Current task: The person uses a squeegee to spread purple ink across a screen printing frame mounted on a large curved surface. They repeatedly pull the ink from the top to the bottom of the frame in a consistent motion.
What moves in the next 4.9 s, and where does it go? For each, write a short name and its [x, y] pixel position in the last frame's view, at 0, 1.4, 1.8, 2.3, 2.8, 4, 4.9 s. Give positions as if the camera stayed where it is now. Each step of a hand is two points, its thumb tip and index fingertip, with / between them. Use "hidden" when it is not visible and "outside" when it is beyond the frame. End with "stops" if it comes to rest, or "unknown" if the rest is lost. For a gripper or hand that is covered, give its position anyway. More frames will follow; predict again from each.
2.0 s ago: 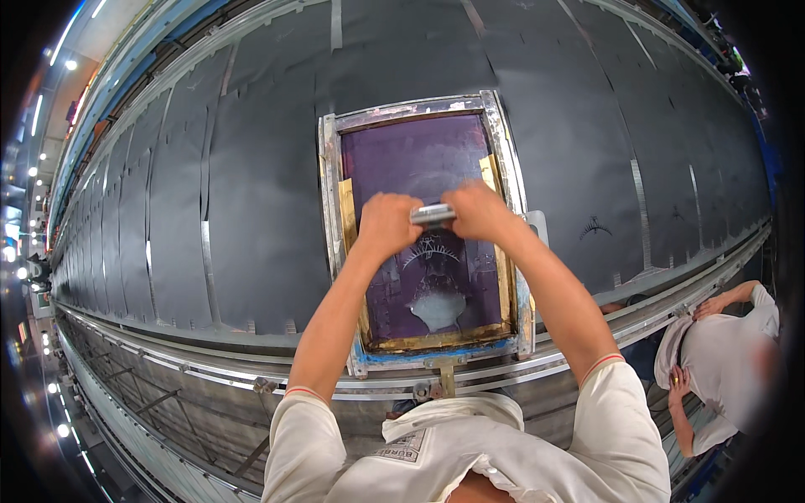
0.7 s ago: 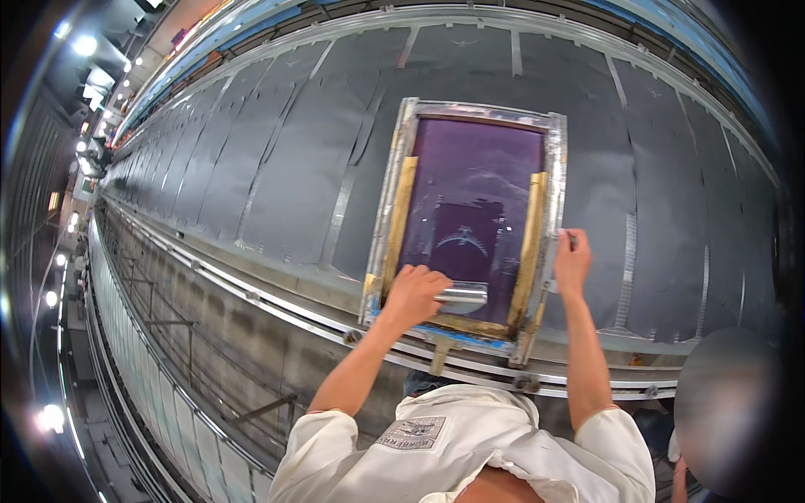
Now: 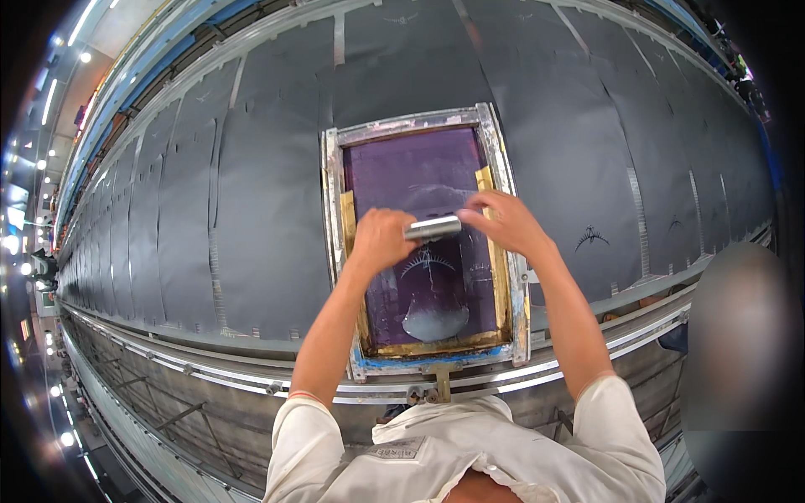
metal-handled squeegee: [429, 229] [444, 316] [432, 223] [437, 254] [444, 324] [436, 253] [430, 225]
left hand: [418, 238]/[413, 230] [423, 321]/[430, 310] [417, 233]/[417, 229] [415, 259]/[420, 252] [421, 335]/[437, 319] [417, 262]/[420, 250] [417, 234]/[414, 226]
right hand: [465, 213]/[478, 205] [464, 319]/[459, 309] [450, 229]/[450, 219] [518, 222]/[531, 210] [542, 208]/[540, 217] [522, 223]/[528, 217] [451, 234]/[452, 223]

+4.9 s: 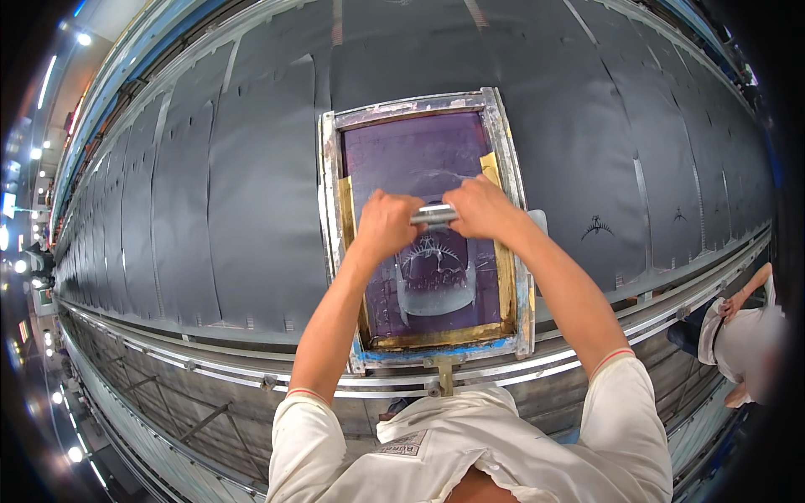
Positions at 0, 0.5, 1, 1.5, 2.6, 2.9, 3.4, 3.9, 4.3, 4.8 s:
metal-handled squeegee: [433, 215] [439, 302] [435, 246] [441, 319] [425, 216] [433, 280] [421, 212] [436, 296] [422, 223] [435, 308]
left hand: [419, 225]/[416, 217] [415, 307]/[427, 293] [410, 254]/[417, 245] [419, 334]/[433, 316] [409, 228]/[406, 215] [418, 286]/[419, 275] [413, 225]/[404, 215] [421, 300]/[421, 294] [410, 240]/[409, 224] [419, 322]/[427, 305]
right hand: [455, 224]/[455, 213] [458, 298]/[458, 286] [532, 203]/[537, 207] [539, 200]/[543, 207] [434, 220]/[442, 205] [457, 279]/[453, 272] [439, 217]/[442, 208] [448, 296]/[451, 275] [512, 205]/[517, 206] [513, 211]/[517, 210]

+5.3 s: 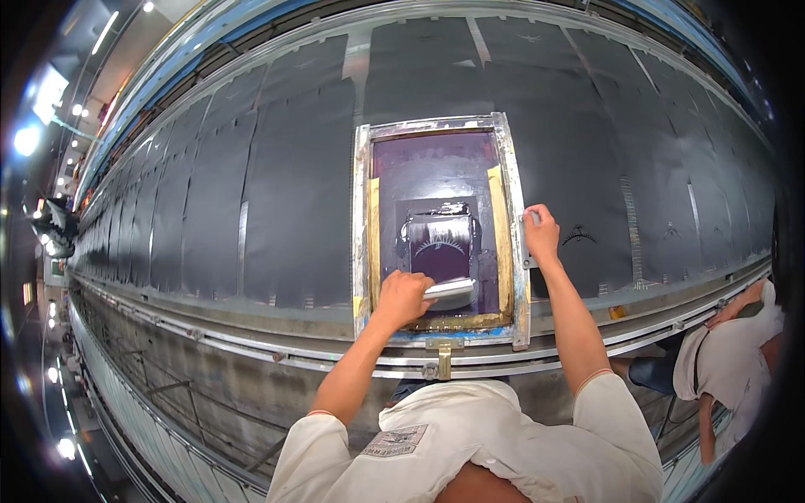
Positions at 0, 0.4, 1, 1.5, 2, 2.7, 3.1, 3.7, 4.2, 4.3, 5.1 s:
metal-handled squeegee: [444, 293] [434, 212] [439, 214] [443, 295] [439, 237] [389, 296] [420, 286] [354, 288] [385, 263] [400, 260] [404, 223]
screen printing frame with purple mesh: [439, 229] [431, 226] [431, 226] [431, 226] [434, 233] [400, 217] [407, 228] stops
left hand: [428, 298]/[431, 288] [423, 222]/[421, 213] [425, 223]/[423, 216] [426, 298]/[429, 291] [421, 244]/[428, 233] [375, 304]/[388, 289] [413, 288]/[429, 290] [353, 302]/[341, 298] [388, 272]/[383, 264] [391, 274]/[391, 264] [391, 228]/[393, 223]
right hand: [524, 212]/[528, 213] [445, 223]/[454, 212] [455, 221]/[456, 213] [453, 305]/[457, 289] [523, 213]/[528, 217] [480, 207]/[482, 207] [484, 209]/[488, 210] [486, 211]/[491, 210] [491, 204]/[495, 206] [489, 207]/[492, 210] [420, 228]/[423, 220]

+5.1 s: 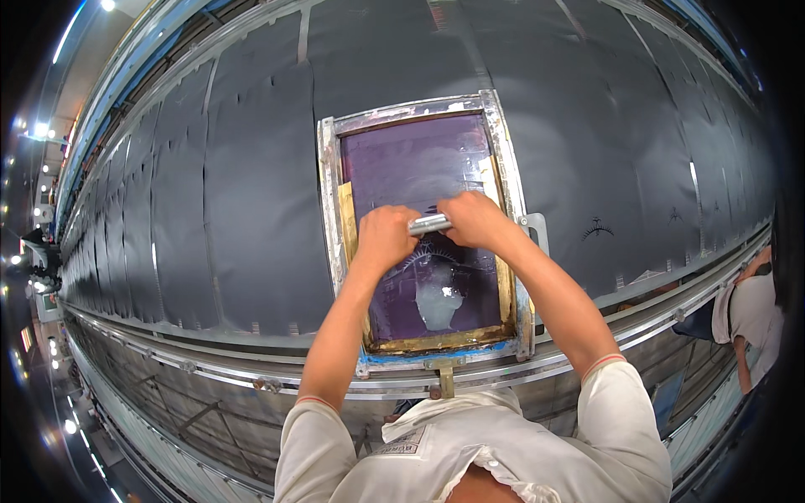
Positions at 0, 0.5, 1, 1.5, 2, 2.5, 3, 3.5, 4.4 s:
metal-handled squeegee: [429, 224] [430, 221] [441, 302] [435, 248] [432, 309] [437, 285] [427, 235] [430, 218] [430, 253]
left hand: [414, 232]/[416, 225] [415, 228]/[417, 221] [425, 306]/[428, 301] [413, 257]/[425, 243] [411, 318]/[421, 303] [425, 292]/[425, 284] [414, 243]/[415, 237] [418, 228]/[412, 221] [408, 259]/[413, 251]
right hand: [447, 229]/[450, 219] [451, 226]/[451, 215] [453, 309]/[457, 288] [528, 207]/[533, 211] [519, 209]/[519, 213] [527, 204]/[530, 207] [445, 239]/[447, 229] [449, 228]/[450, 217] [530, 204]/[538, 202]

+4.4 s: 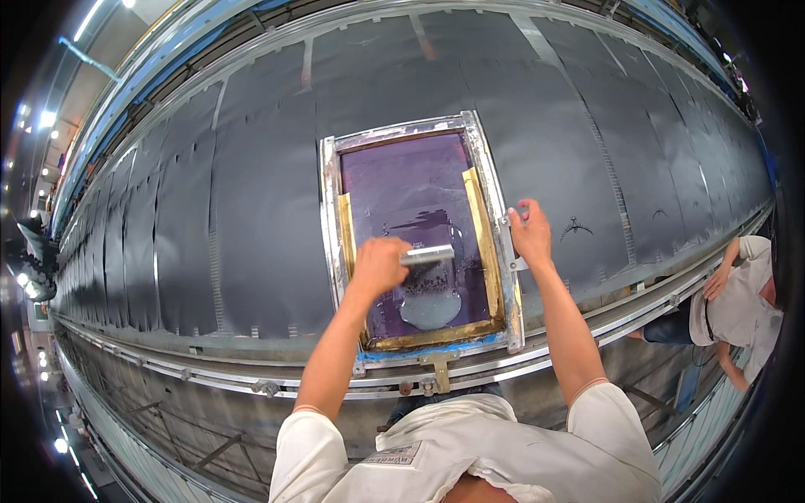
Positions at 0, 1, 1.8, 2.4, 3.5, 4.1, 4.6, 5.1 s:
metal-handled squeegee: [423, 257] [439, 350] [420, 222] [423, 237] [415, 227] [431, 308] [427, 300] [417, 220]
left hand: [403, 263]/[408, 255] [423, 358]/[433, 344] [406, 236]/[406, 223] [406, 246]/[407, 240] [401, 238]/[405, 226] [407, 323]/[416, 303] [412, 307]/[418, 296] [404, 231]/[401, 223]
right hand: [512, 207]/[520, 206] [505, 208]/[507, 210] [434, 231]/[438, 217] [442, 245]/[439, 234] [507, 212]/[513, 213] [509, 208]/[512, 211] [507, 210]/[510, 212] [429, 227]/[436, 214]

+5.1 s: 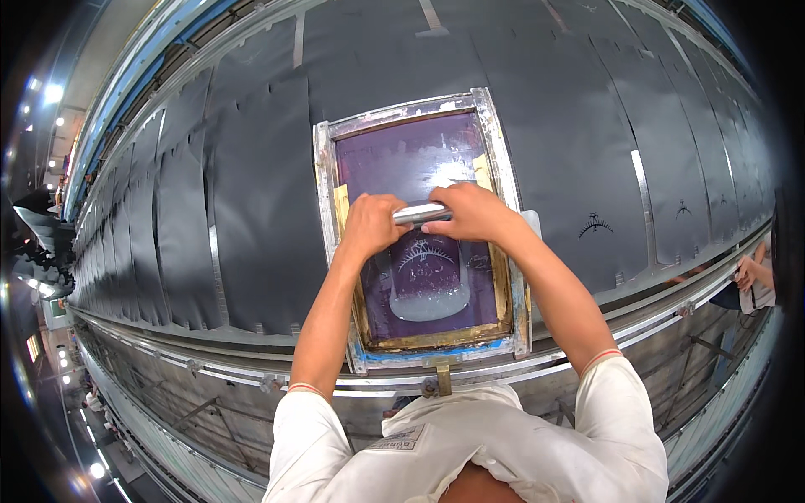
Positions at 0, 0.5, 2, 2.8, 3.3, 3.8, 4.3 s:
metal-handled squeegee: [420, 214] [436, 294] [436, 278] [380, 316] [359, 222] [373, 282] [374, 281]
screen printing frame with purple mesh: [420, 230] [420, 230] [425, 229] [369, 239] [357, 243] stops
left hand: [407, 225]/[403, 217] [418, 294]/[422, 286] [413, 294]/[423, 278] [364, 326]/[366, 314] [351, 233]/[346, 226] [361, 286]/[356, 280] [360, 286]/[358, 282]
right hand: [432, 222]/[441, 206] [456, 292]/[454, 280] [526, 196]/[532, 201] [475, 211]/[482, 214] [377, 233]/[385, 219] [399, 283]/[397, 275] [398, 283]/[394, 273]

